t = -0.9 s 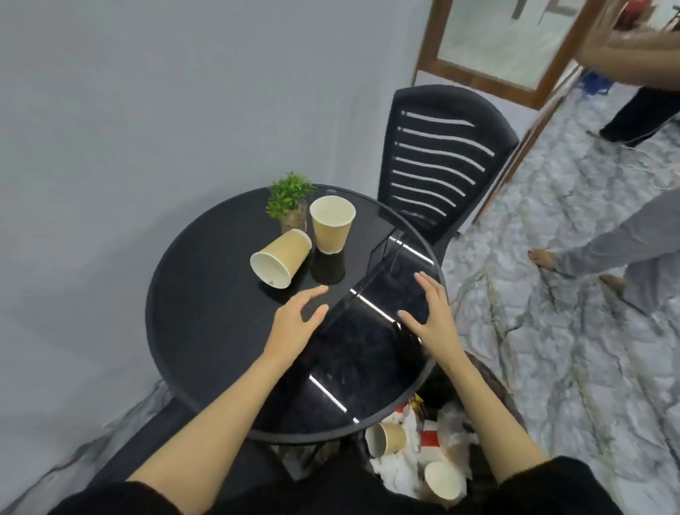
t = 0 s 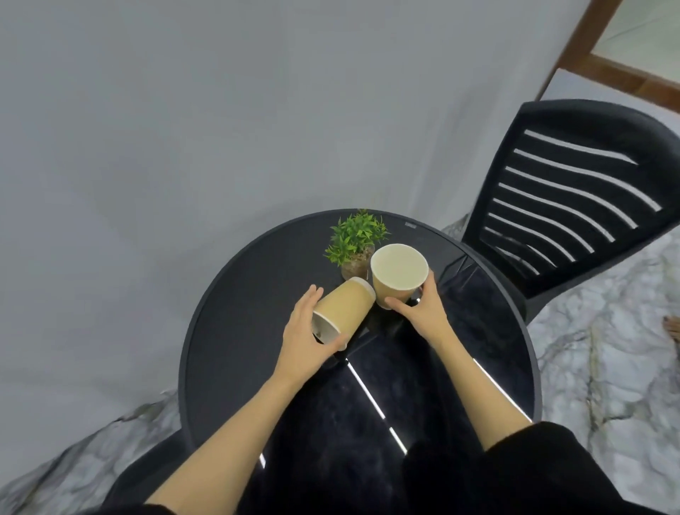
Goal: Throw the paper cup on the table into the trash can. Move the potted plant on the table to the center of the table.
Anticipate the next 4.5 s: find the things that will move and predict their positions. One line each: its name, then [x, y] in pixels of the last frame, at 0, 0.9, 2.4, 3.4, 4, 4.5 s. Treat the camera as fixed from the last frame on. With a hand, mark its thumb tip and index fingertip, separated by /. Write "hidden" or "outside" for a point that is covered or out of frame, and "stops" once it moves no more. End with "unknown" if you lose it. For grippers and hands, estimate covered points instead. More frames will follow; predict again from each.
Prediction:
tan paper cup: [343, 310] [391, 408] hidden hidden hidden hidden
tan paper cup: [397, 276] [482, 366] outside stops
small green potted plant: [355, 245] [355, 245] [355, 245] [357, 245] [371, 294] [373, 309]
left hand: [351, 333]/[322, 285] [396, 422]/[391, 370] [321, 385]/[317, 350] [313, 375]/[311, 347] stops
right hand: [385, 300]/[411, 261] [457, 411]/[512, 373] [414, 396]/[450, 350] [345, 280]/[370, 248] [354, 328]/[373, 297] [390, 346]/[414, 302]

